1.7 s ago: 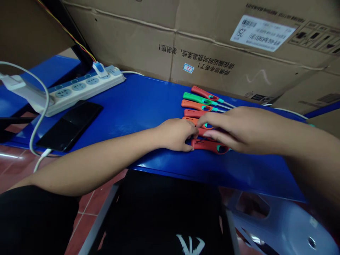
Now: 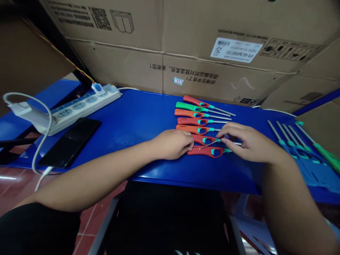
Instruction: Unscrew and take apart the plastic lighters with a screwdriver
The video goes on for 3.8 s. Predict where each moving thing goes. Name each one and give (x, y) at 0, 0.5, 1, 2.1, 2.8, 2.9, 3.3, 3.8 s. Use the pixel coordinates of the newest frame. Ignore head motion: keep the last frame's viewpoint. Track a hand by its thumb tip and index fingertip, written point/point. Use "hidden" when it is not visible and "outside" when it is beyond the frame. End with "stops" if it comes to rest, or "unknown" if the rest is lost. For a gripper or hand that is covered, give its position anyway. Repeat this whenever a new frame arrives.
small thin screwdriver: (215, 142) (233, 163) (235, 166) (234, 169) (242, 161) (236, 146) (194, 119) hidden
red long-neck lighter: (201, 140) (201, 140) (201, 140) (201, 140) (201, 140) (201, 140) (201, 140) (190, 139)
left hand: (190, 148)/(189, 150) (190, 148)/(188, 150) (194, 150)/(189, 150) (186, 143)/(184, 143) (162, 120)/(163, 119) (169, 126)/(171, 123) (180, 144)/(183, 135) (182, 143)/(181, 136)
right hand: (224, 143)/(217, 140) (214, 153)/(207, 145) (215, 154)/(207, 148) (214, 154)/(205, 149) (230, 145)/(223, 139) (233, 131)/(227, 124) (194, 115)/(187, 111) (182, 127)/(181, 129)

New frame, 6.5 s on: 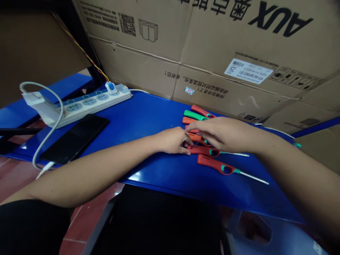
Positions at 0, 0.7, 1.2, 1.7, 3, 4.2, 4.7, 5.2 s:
small thin screwdriver: hidden hidden (204, 140) (220, 146) (207, 160) stops
left hand: (190, 154)/(191, 149) (187, 152)/(190, 150) (191, 148)/(188, 150) (191, 149)/(187, 149) (198, 145)/(188, 147) (190, 148)/(188, 146) (193, 149)/(187, 147) (195, 146)/(185, 148)
right hand: (200, 136)/(188, 134) (201, 134)/(202, 135) (205, 138)/(201, 137) (221, 132)/(219, 137) (205, 148)/(203, 151) (204, 148)/(204, 152) (205, 148)/(205, 152) (206, 150)/(205, 152)

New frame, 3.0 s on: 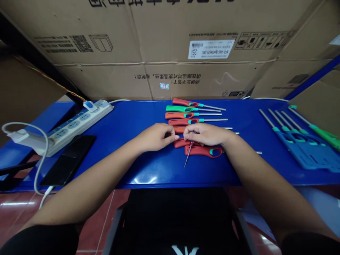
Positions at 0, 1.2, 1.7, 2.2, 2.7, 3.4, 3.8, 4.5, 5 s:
small thin screwdriver: (190, 149) (190, 150) (190, 151) (190, 151) (191, 151) (190, 149) (194, 133) (171, 117) (167, 125)
left hand: (179, 136)/(172, 141) (175, 141)/(174, 140) (178, 141)/(173, 141) (179, 138)/(172, 142) (177, 139)/(173, 139) (156, 122)/(154, 124) (158, 125)/(157, 126) (170, 137)/(170, 130) (172, 135)/(170, 131)
right hand: (185, 137)/(186, 141) (184, 138)/(187, 142) (186, 138)/(188, 141) (188, 139)/(188, 142) (188, 139)/(188, 142) (184, 138)/(186, 141) (191, 120)/(193, 123) (168, 112)/(168, 115) (172, 129)/(174, 132)

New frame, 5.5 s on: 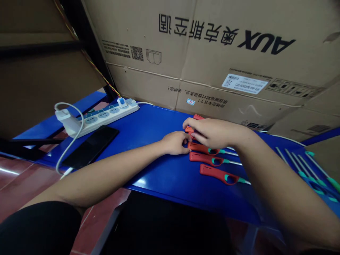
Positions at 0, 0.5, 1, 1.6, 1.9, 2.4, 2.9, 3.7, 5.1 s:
small thin screwdriver: (192, 136) (196, 136) (197, 137) (198, 136) (198, 136) (199, 136) (200, 136) (209, 154) (204, 158)
orange long-neck lighter: (205, 149) (205, 148) (205, 148) (205, 147) (205, 147) (206, 147) (207, 148) (209, 148) (213, 151)
left hand: (190, 150)/(189, 145) (190, 150)/(190, 144) (190, 150)/(191, 143) (191, 149)/(194, 143) (191, 150)/(194, 143) (193, 148)/(195, 143) (192, 148)/(193, 143) (190, 143)/(192, 145) (198, 144)/(186, 147)
right hand: (192, 135)/(184, 131) (194, 131)/(191, 120) (198, 129)/(194, 127) (198, 129)/(198, 130) (198, 129)/(198, 129) (200, 133)/(195, 129) (201, 131)/(198, 131) (210, 140)/(209, 143) (206, 144)/(204, 147)

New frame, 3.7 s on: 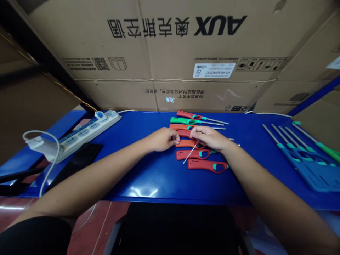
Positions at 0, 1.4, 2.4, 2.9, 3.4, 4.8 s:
small thin screwdriver: (193, 149) (190, 153) (189, 154) (186, 154) (186, 155) (189, 154)
left hand: (176, 141)/(178, 143) (182, 141)/(171, 146) (173, 143)/(173, 145) (176, 146)/(171, 144) (178, 142)/(175, 144) (171, 147)/(171, 149)
right hand: (191, 134)/(193, 138) (189, 140)/(189, 143) (188, 140)/(188, 143) (185, 141)/(185, 144) (186, 141)/(186, 145) (188, 141)/(188, 143)

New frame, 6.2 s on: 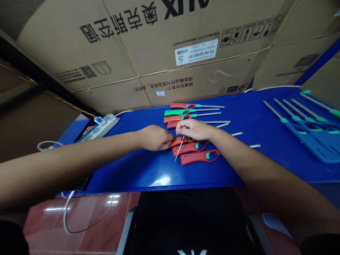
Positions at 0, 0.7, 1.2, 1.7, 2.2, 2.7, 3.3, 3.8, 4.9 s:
small thin screwdriver: (181, 145) (177, 120) (165, 124) (165, 127) (166, 126) (165, 127) (165, 127) (165, 129) (163, 132)
left hand: (169, 143)/(165, 144) (174, 145)/(175, 135) stops
right hand: (177, 133)/(178, 135) (171, 108)/(178, 113) (161, 117)/(167, 120) (160, 121)/(165, 123) (160, 121)/(165, 122) (159, 121)/(165, 122) (159, 123)/(165, 123) (159, 124)/(165, 125) (161, 129)/(164, 126)

